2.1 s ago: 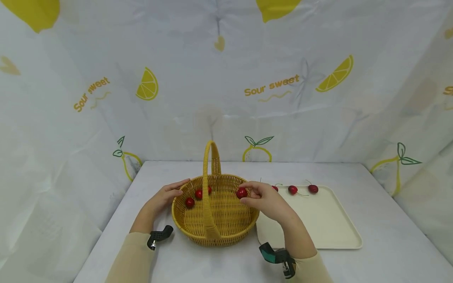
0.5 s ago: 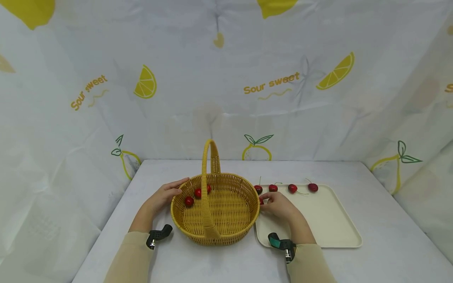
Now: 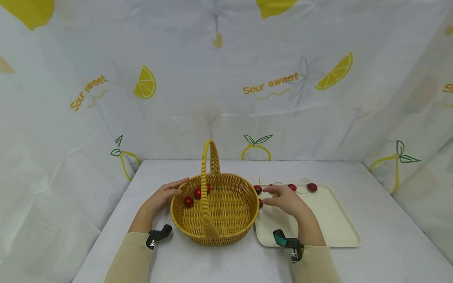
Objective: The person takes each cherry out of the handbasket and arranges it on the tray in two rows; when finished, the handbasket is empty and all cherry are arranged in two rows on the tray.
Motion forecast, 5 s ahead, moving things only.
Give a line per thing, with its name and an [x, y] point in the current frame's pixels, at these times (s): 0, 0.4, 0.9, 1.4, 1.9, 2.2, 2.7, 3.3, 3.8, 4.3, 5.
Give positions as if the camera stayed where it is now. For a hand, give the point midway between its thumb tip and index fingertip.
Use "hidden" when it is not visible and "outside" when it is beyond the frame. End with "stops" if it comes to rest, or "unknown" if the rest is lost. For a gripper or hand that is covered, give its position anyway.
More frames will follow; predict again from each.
red cherry: [197, 193] [197, 193] [197, 193] [197, 193] [197, 193] [197, 193] [197, 193] [200, 191] [210, 188] [230, 191] [268, 185]
right hand: [268, 197] [273, 187] [257, 173] [228, 166] [211, 172] [211, 180] [212, 189] [212, 187] [222, 184] [249, 191] [289, 188]

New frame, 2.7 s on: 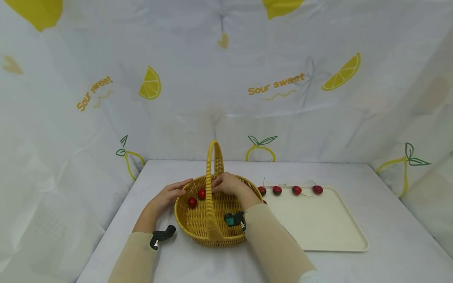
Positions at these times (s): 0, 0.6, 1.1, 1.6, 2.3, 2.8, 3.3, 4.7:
red cherry: [202, 194] [204, 192] [214, 190] [234, 193] [273, 186] [280, 197] [278, 204] hidden
right hand: [216, 191] [216, 188] [226, 185] [253, 192] [294, 191] [298, 199] [297, 205] [245, 176]

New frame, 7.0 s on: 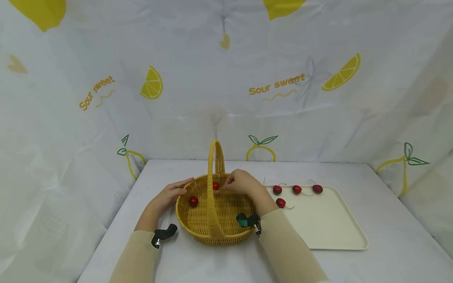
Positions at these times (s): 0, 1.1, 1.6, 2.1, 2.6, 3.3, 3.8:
red cherry: [215, 186] [252, 182] [283, 182] [301, 189] [304, 202] stops
right hand: [231, 190] [271, 193] [301, 192] [320, 198] [323, 209] [320, 197] [303, 179]

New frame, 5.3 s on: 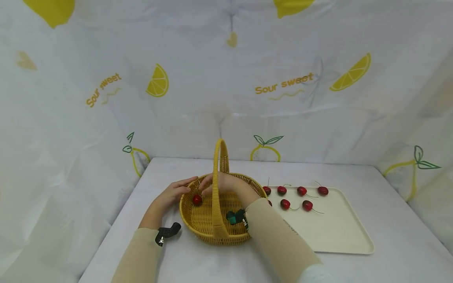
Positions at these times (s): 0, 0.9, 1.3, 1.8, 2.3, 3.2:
red cherry: [197, 200] [198, 202] [206, 189] [227, 184] [255, 181] [310, 182]
right hand: [205, 193] [203, 205] [212, 191] [232, 187] [261, 185] [316, 183]

